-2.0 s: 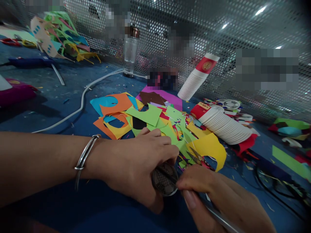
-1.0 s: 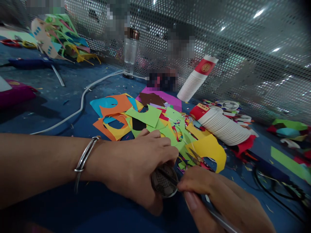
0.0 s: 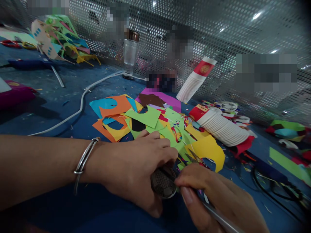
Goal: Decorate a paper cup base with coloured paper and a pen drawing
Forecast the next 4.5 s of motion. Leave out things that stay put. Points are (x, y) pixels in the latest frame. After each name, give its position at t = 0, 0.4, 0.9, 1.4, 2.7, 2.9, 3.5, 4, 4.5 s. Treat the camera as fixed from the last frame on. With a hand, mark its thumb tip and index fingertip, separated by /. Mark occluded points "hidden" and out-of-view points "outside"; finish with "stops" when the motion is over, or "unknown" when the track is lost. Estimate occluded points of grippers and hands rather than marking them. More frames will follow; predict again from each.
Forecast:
clear pen with black tip: (204, 203) (204, 202) (204, 201) (204, 200) (208, 201) (208, 202) (209, 202) (209, 200) (210, 205)
right hand: (192, 185)/(180, 191) (194, 185)/(180, 190) (193, 184)/(180, 189) (192, 181)/(179, 187) (195, 182)/(184, 189) (197, 184)/(187, 193) (199, 184)/(187, 191) (197, 182)/(186, 188) (203, 187)/(191, 197)

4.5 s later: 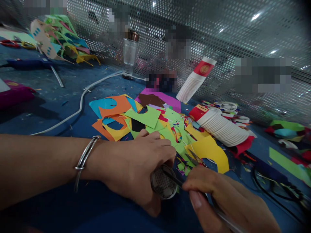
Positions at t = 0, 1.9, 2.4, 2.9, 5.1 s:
clear pen with black tip: (210, 205) hidden hidden hidden (202, 213)

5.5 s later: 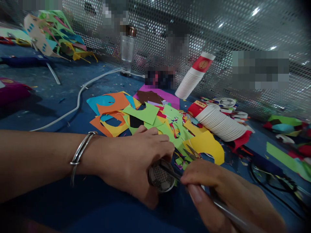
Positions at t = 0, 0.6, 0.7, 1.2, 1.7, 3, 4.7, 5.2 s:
paper cup with pen-drawn base: (161, 176) (162, 176) (162, 177) (161, 176) (162, 175) (162, 174) (165, 184) (164, 183)
clear pen with black tip: (211, 199) (247, 180) (247, 181) (220, 200) (237, 207) (232, 164) hidden hidden
left hand: (153, 210)/(162, 170) (150, 189)/(164, 168) (151, 189)/(163, 168) (148, 191)/(164, 169) (146, 189)/(161, 167) (148, 185)/(163, 167) (166, 209)/(162, 169) (164, 201)/(161, 169)
right hand: (198, 182)/(184, 187) (205, 162)/(201, 175) (204, 165)/(200, 175) (194, 177)/(185, 179) (195, 181)/(194, 186) (190, 152)/(198, 177) unknown

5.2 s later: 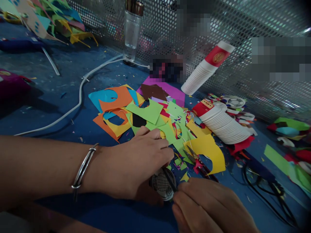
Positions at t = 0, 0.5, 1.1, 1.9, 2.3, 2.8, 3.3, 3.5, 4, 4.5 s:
paper cup with pen-drawn base: (163, 184) (163, 184) (164, 184) (168, 189) (166, 188) (167, 164) (164, 172) stops
clear pen with black tip: hidden hidden (235, 219) (231, 211) (236, 215) (249, 182) (229, 191) (224, 190) (220, 193) (218, 192)
left hand: (161, 198)/(161, 172) (160, 204)/(159, 172) (160, 198)/(160, 175) (162, 194)/(167, 182) (158, 196)/(164, 179) (160, 174)/(169, 156) (155, 181)/(166, 166) stops

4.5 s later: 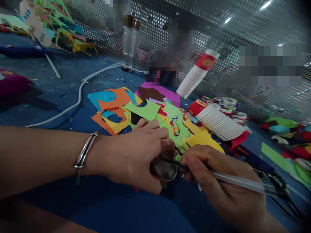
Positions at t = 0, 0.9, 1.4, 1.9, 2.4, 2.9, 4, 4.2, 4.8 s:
paper cup with pen-drawn base: (165, 167) (165, 168) (165, 167) (165, 168) (165, 167) (165, 167) (167, 149) (170, 145) (176, 151)
clear pen with black tip: (220, 176) (220, 178) (220, 178) (221, 182) (220, 181) (220, 182) (280, 163) (242, 150) (226, 157)
left hand: (155, 177)/(166, 161) (155, 176)/(165, 162) (156, 176)/(165, 163) (155, 177)/(167, 163) (155, 176)/(164, 164) (154, 180)/(165, 164) (159, 158)/(169, 139) (160, 153)/(173, 136) (172, 163)/(174, 139)
right hand: (185, 159)/(183, 167) (187, 158)/(184, 170) (186, 157)/(184, 170) (188, 160)/(184, 171) (185, 161)/(182, 173) (185, 162)/(183, 175) (251, 134)/(225, 131) (215, 131)/(200, 129) (187, 141)/(189, 138)

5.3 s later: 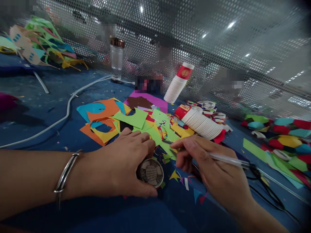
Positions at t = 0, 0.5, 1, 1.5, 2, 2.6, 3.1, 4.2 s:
clear pen with black tip: (217, 157) (205, 161) (202, 163) (197, 165) (196, 166) (199, 170) stops
right hand: (186, 139)/(172, 149) (175, 147)/(169, 173) (173, 148)/(168, 174) (169, 152)/(163, 174) (168, 152)/(161, 172) (169, 157)/(164, 179) stops

